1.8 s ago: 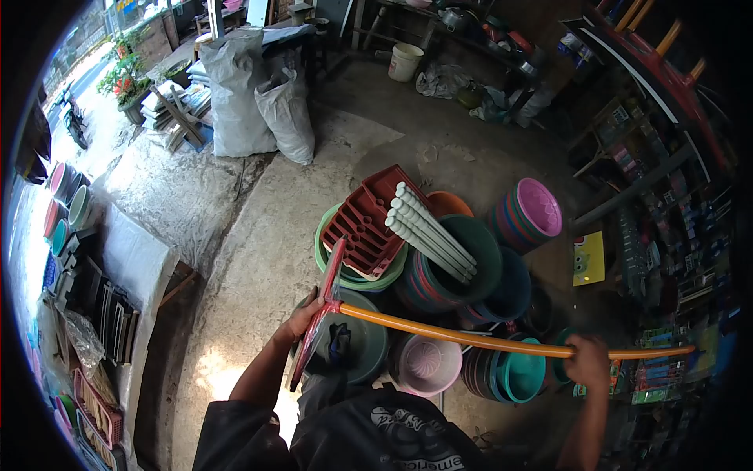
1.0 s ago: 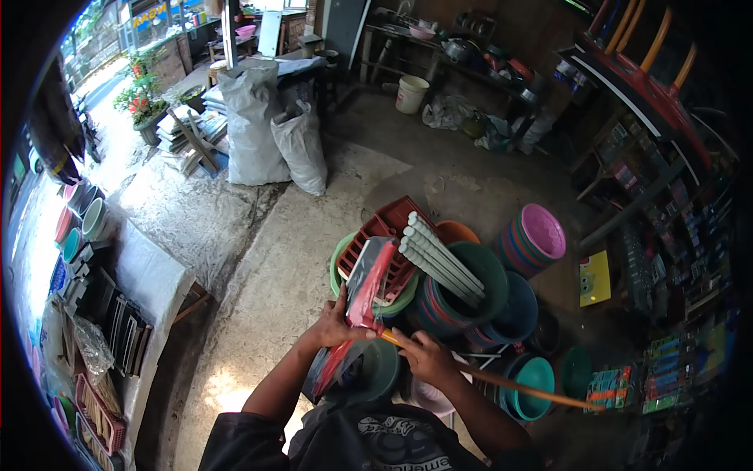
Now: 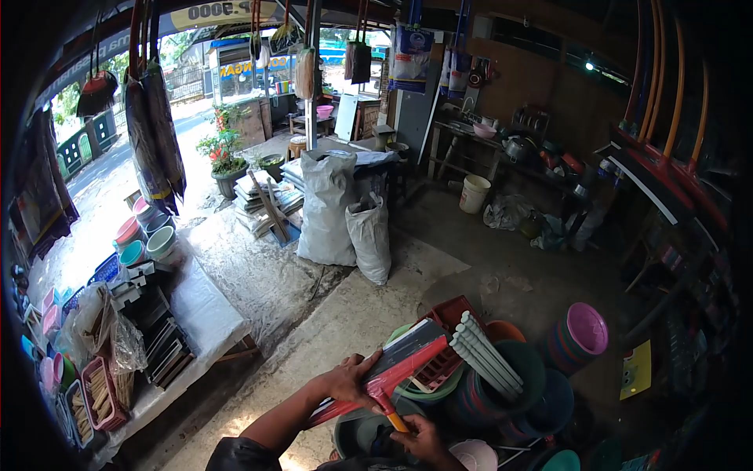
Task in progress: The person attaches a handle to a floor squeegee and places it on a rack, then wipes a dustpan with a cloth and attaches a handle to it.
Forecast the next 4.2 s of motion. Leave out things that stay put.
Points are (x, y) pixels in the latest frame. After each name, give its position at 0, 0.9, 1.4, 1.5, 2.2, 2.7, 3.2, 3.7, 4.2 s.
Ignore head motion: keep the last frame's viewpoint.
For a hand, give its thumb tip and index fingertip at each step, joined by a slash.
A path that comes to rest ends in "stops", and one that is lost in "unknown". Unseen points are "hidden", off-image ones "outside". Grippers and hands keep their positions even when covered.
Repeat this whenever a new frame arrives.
red floor squeegee with orange handle: (379, 393) (374, 397) (365, 398) (366, 400) (370, 403) (363, 403) (354, 399) (357, 371) (332, 353)
left hand: (377, 414)/(376, 352) (372, 419)/(371, 353) (364, 417)/(358, 354) (363, 419)/(356, 357) (369, 420)/(355, 362) (364, 418)/(350, 362) (350, 410)/(345, 362) (340, 390)/(360, 394) (315, 344)/(330, 352)
right hand: (393, 435)/(396, 423) (386, 432)/(388, 423) (382, 423)/(381, 417) (377, 430)/(381, 418) (380, 435)/(387, 426) (379, 431)/(378, 424) (372, 419)/(369, 420) (371, 393)/(375, 383) (362, 427)/(369, 424)

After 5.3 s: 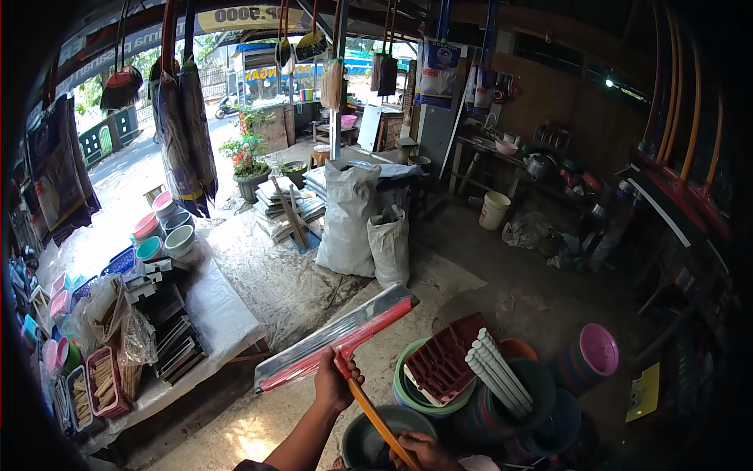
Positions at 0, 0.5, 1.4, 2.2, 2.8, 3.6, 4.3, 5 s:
red floor squeegee with orange handle: (341, 359) (346, 357) (330, 361) (330, 360) (334, 364) (326, 347) (326, 352) (336, 355)
left hand: (327, 347)/(348, 358) (330, 344)/(349, 355) (313, 349)/(333, 361) (313, 348)/(330, 360) (319, 350)/(338, 364) (310, 336)/(327, 347) (308, 342)/(330, 353) (321, 344)/(344, 352)

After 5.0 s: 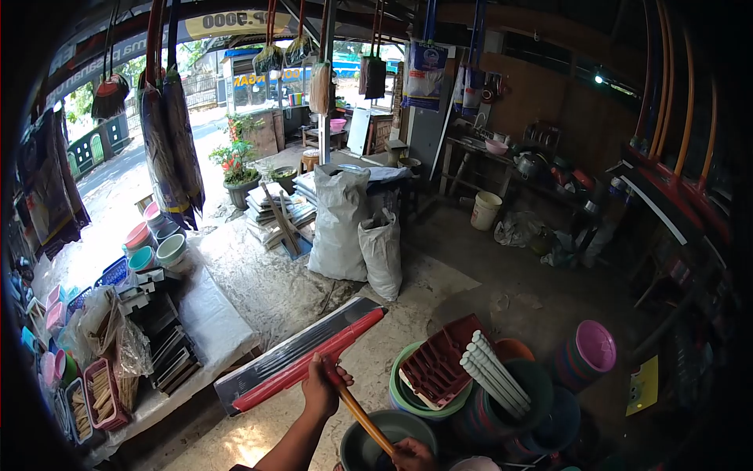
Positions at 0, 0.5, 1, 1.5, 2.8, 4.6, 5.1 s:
red floor squeegee with orange handle: (328, 365) (325, 369) (322, 370) (316, 379) (328, 390) hidden hidden
left hand: (312, 355)/(336, 362) (310, 360)/(332, 367) (321, 369)/(340, 376) (328, 379)/(333, 388) (333, 413)/(326, 388) unknown

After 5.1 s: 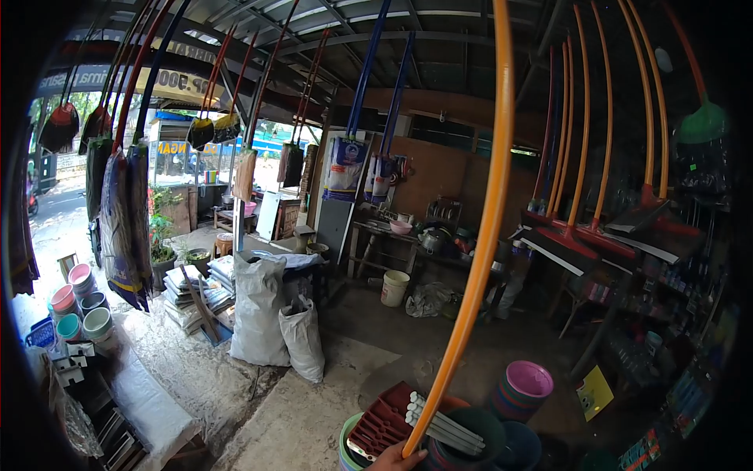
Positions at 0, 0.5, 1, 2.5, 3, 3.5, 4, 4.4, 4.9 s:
red floor squeegee with orange handle: hidden hidden hidden (698, 231) (692, 235) (679, 207) (659, 200) (669, 216) (670, 221)

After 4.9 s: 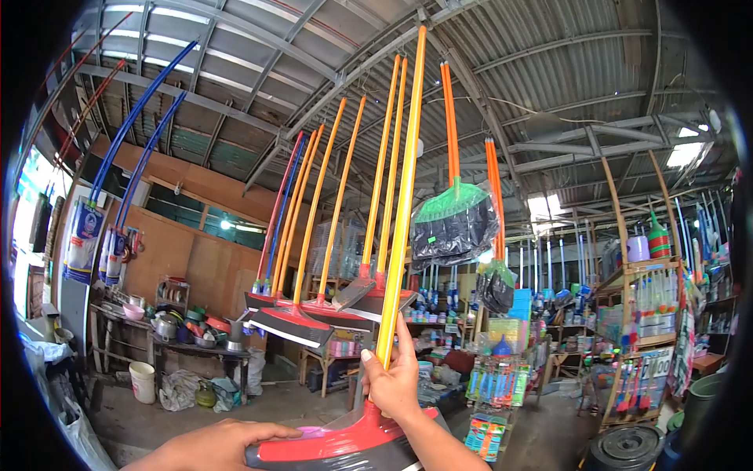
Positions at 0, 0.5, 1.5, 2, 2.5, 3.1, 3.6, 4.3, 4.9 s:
red floor squeegee with orange handle: (392, 300) (403, 256) (427, 232) (517, 103) (495, 129) (500, 91) (520, 95) (517, 80) (513, 92)
left hand: outside/(298, 436) outside/(256, 419) outside/(201, 388) (608, 400)/(459, 65) (578, 280)/(461, 66) (555, 178)/(486, 60) (574, 185)/(520, 84) (571, 167)/(516, 67) (569, 178)/(514, 72)
right hand: (367, 354)/(402, 313) (388, 315)/(432, 270) (407, 302)/(451, 253) (483, 154)/(506, 132) (462, 190)/(487, 151) (474, 131)/(492, 108) (486, 141)/(503, 119) (481, 129)/(498, 111) (479, 138)/(496, 116)

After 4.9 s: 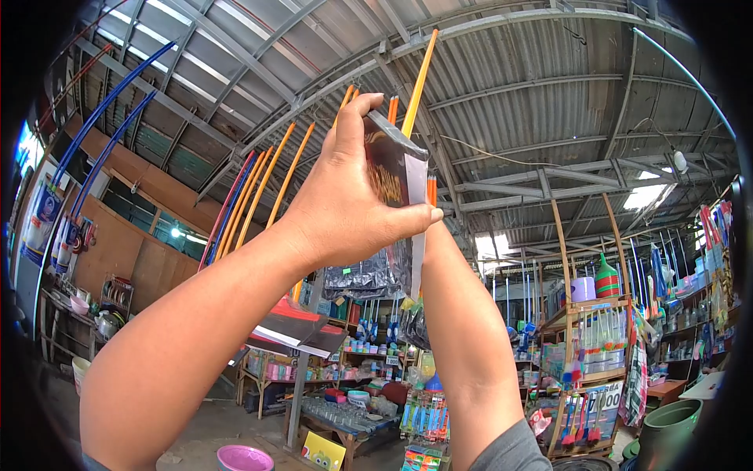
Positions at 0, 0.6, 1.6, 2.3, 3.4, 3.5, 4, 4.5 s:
red floor squeegee with orange handle: (408, 125) (397, 128) (395, 124) (394, 135) (382, 149) (380, 151) (383, 167) (382, 193)
left hand: (429, 215)/(377, 102) (409, 208)/(355, 98) (401, 201)/(354, 99) (395, 212)/(349, 110) (378, 228)/(333, 127) (376, 232)/(331, 129) (374, 245)/(330, 142) (380, 304)/(321, 185)
right hand: (383, 173)/(409, 151) (377, 171)/(406, 151) (375, 171)/(400, 154) (376, 178)/(402, 157) (370, 183)/(395, 164) (369, 185)/(392, 164) (372, 197)/(398, 177) (373, 222)/(406, 194)

